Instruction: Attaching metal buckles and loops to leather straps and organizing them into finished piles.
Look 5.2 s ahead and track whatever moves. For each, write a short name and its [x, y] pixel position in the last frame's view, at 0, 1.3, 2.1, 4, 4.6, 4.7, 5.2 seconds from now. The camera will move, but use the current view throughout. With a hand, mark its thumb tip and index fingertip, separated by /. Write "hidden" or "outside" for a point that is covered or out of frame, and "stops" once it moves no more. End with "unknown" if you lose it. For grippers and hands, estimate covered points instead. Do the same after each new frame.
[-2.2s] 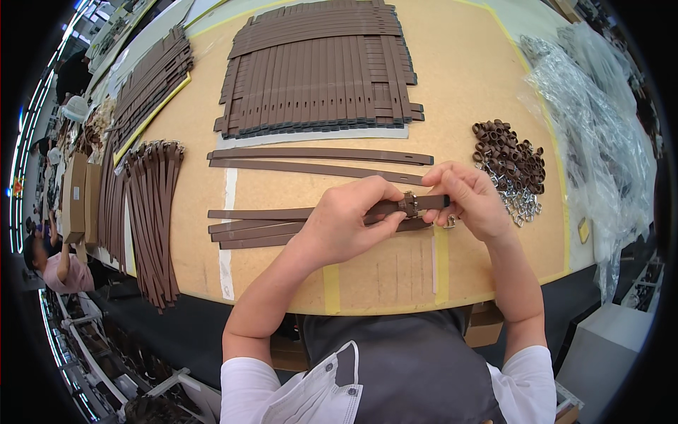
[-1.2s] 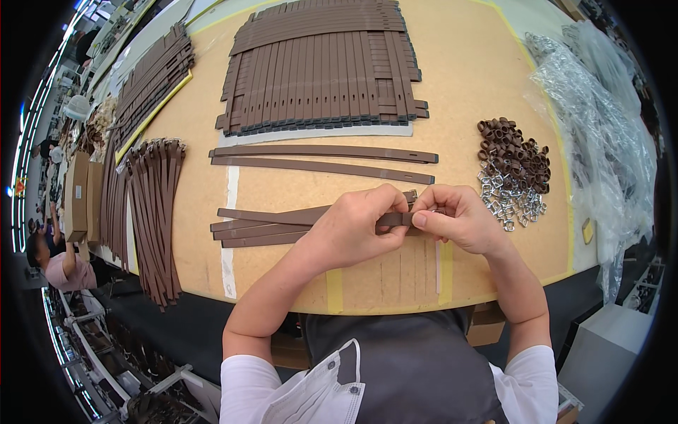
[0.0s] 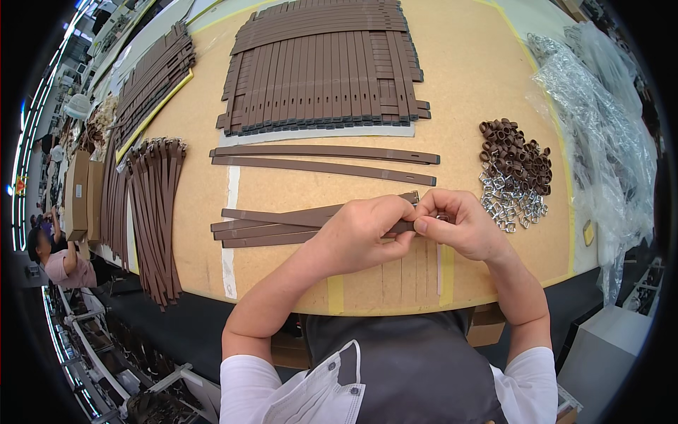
brown leather strap with buckle: [318, 218] [299, 224] [283, 230] stops
brown leather strap: [322, 167] [324, 167] [315, 183] [312, 200] stops
silver metal buckle: [455, 223] [455, 223] [455, 223] [451, 209] [446, 181] [445, 179] [438, 187]
left hand: [407, 235]/[407, 222] [368, 222]/[370, 215] [379, 192]/[372, 183] [397, 204]/[396, 187] [383, 190]/[378, 174] [383, 190]/[378, 176] [392, 199]/[391, 185]
right hand: [416, 224]/[419, 226] [445, 186]/[446, 188] [461, 180]/[458, 171] [456, 218]/[455, 206] [463, 180]/[457, 172] [469, 174]/[465, 167] [444, 190]/[447, 185]

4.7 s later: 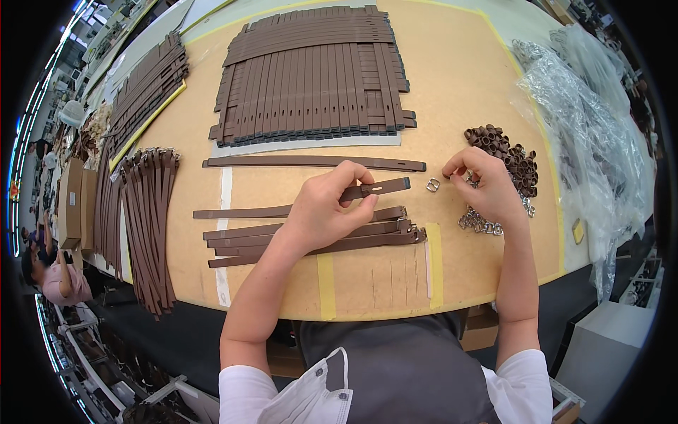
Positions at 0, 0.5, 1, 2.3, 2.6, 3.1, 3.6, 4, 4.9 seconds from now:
brown leather strap: [297, 210] [301, 211] [303, 215] [311, 224] [313, 228] [313, 222] [310, 219] [301, 223] [308, 227]
silver metal buckle: [432, 185] [425, 194] [419, 225] [402, 219] [400, 222] [403, 219] [406, 216] [400, 205] hidden
left hand: [371, 198]/[366, 184] [381, 206]/[379, 192] [387, 228]/[387, 214] [398, 229]/[391, 215] [400, 232]/[392, 221] [399, 234]/[395, 216] [393, 229]/[395, 213] [383, 218]/[383, 203] [391, 235]/[387, 221]
right hand: [456, 180]/[451, 173] [431, 196]/[434, 192] [426, 218]/[428, 217] [408, 221]/[408, 210] [406, 220]/[409, 211] [402, 220]/[409, 212] [413, 209]/[408, 203] [433, 202]/[416, 193] [402, 225]/[404, 228]

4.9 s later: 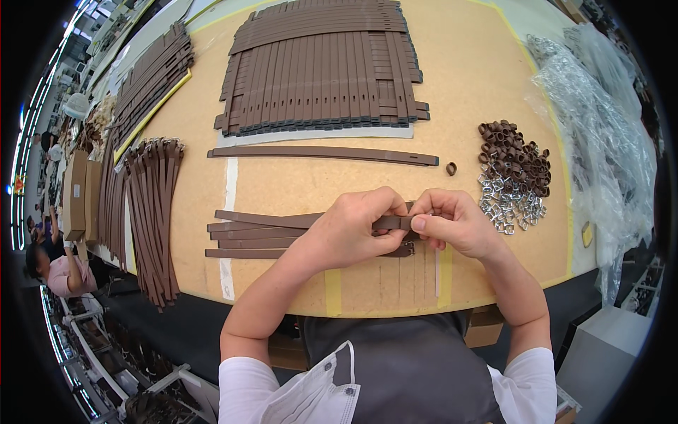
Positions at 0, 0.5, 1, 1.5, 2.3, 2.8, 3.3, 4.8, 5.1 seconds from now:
brown leather strap: [315, 222] [315, 222] [316, 223] [317, 222] [299, 223] [306, 222] [312, 222] [310, 227] [315, 226]
silver metal buckle: hidden hidden [439, 224] [429, 219] [414, 211] [410, 205] [416, 215] hidden [423, 217]
left hand: [401, 231]/[398, 217] [402, 233]/[398, 219] [407, 237]/[406, 224] [401, 239]/[412, 223] [376, 221]/[384, 214] [397, 219]/[397, 200] [401, 228]/[403, 213] [399, 236]/[399, 220] [403, 237]/[402, 220]
right hand: [413, 222]/[414, 224] [412, 223]/[416, 227] [413, 226]/[417, 230] [410, 232]/[412, 237] [451, 166]/[452, 168] [430, 198]/[432, 194] [423, 211]/[413, 201] [406, 226]/[409, 229] [404, 226]/[407, 227]

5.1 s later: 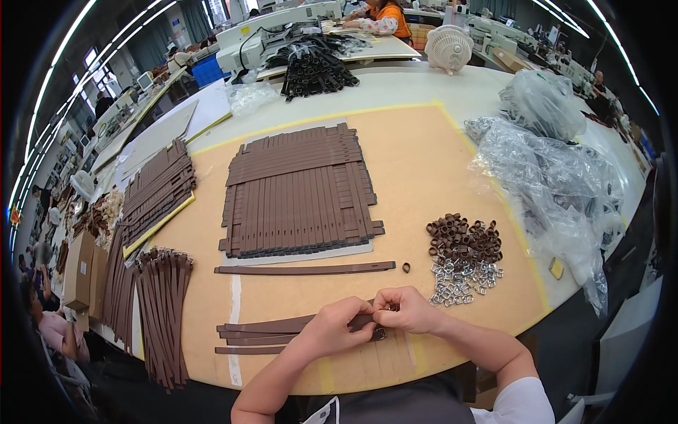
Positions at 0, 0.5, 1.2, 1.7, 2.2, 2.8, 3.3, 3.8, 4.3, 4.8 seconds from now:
brown leather strap: [305, 325] [296, 323] [291, 328] [288, 333] [278, 332] [278, 332] [282, 331] [313, 331] stops
brown leather strap: [306, 270] [306, 270] [306, 270] [306, 270] [306, 270] [306, 270] [306, 270] [300, 267] [300, 277] [299, 302]
silver metal buckle: [391, 308] hidden hidden hidden [376, 304] [383, 314] [380, 317] stops
left hand: [373, 325]/[370, 313] [375, 328]/[375, 319] [374, 328]/[376, 315] [365, 338]/[381, 322] [375, 328]/[373, 319] [378, 330]/[366, 334] [353, 321]/[351, 318] [360, 279]/[356, 270] [361, 265]/[354, 255] [361, 290]/[355, 279]
right hand: [374, 317]/[377, 318] [378, 319]/[382, 321] [377, 318]/[374, 322] [374, 331]/[375, 333] [385, 316]/[387, 308] [383, 318]/[381, 311] [403, 268]/[405, 270] [402, 277]/[403, 270] [402, 284]/[402, 280] [398, 272]/[393, 268]

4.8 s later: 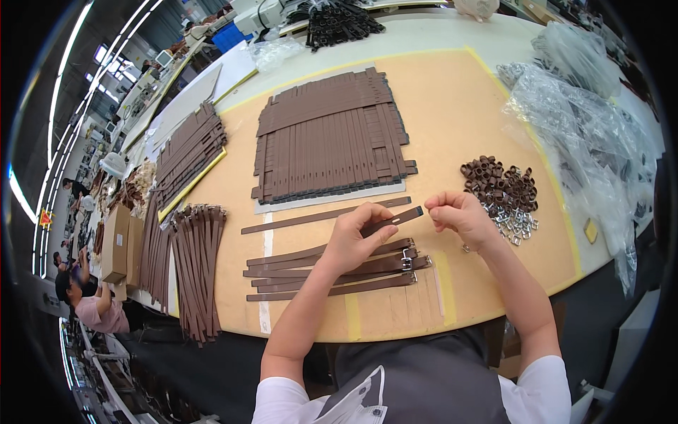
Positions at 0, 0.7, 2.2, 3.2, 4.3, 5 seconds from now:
small brown leather loop: [429, 209] [407, 231] hidden hidden hidden hidden
silver metal buckle: hidden hidden hidden hidden [408, 215] [413, 240]
left hand: [392, 230]/[387, 219] [405, 245]/[400, 226] [393, 240]/[389, 227] [387, 233]/[380, 222] [374, 224]/[367, 214] [384, 240]/[382, 231]
right hand: [431, 213]/[426, 209] [412, 232]/[410, 218] [465, 186]/[462, 175] [463, 212]/[458, 197] [419, 213]/[421, 211] [417, 230]/[419, 229]

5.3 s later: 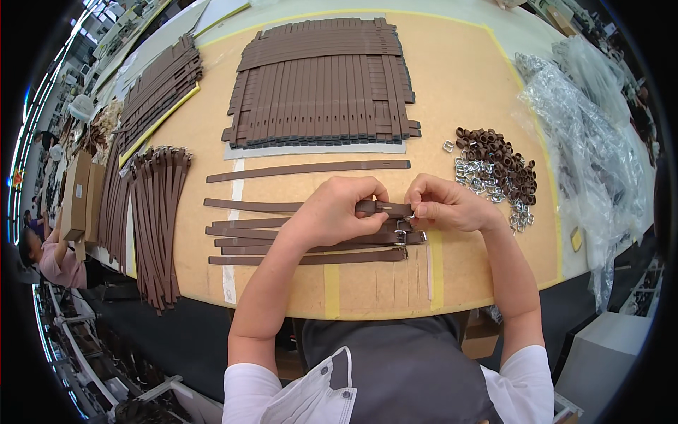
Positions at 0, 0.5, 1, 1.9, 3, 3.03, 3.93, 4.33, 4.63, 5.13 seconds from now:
brown leather strap: [304, 208] [307, 218] [310, 222] [311, 212] [311, 220] [311, 220] [319, 219] [319, 221] [316, 220] [320, 214]
small brown leather loop: hidden hidden [382, 216] [395, 203] hidden hidden hidden hidden hidden hidden
silver metal buckle: [411, 216] [400, 213] [402, 211] [406, 206] hidden hidden [428, 213] [423, 215] stops
left hand: [382, 219]/[381, 204] [392, 225]/[389, 209] [397, 226]/[394, 210] [393, 215]/[391, 200] [389, 221]/[389, 208] [389, 221]/[389, 208] [396, 228]/[401, 216] [395, 232]/[405, 205] [386, 229]/[400, 201] [387, 226]/[399, 207]
right hand: [415, 209]/[416, 207] [401, 217]/[407, 207] [397, 215]/[407, 206] [425, 197]/[409, 187] [407, 210]/[407, 217] [407, 210]/[407, 217] [402, 217]/[406, 224] [403, 218]/[408, 222] [404, 217]/[406, 223] [397, 221]/[404, 223]

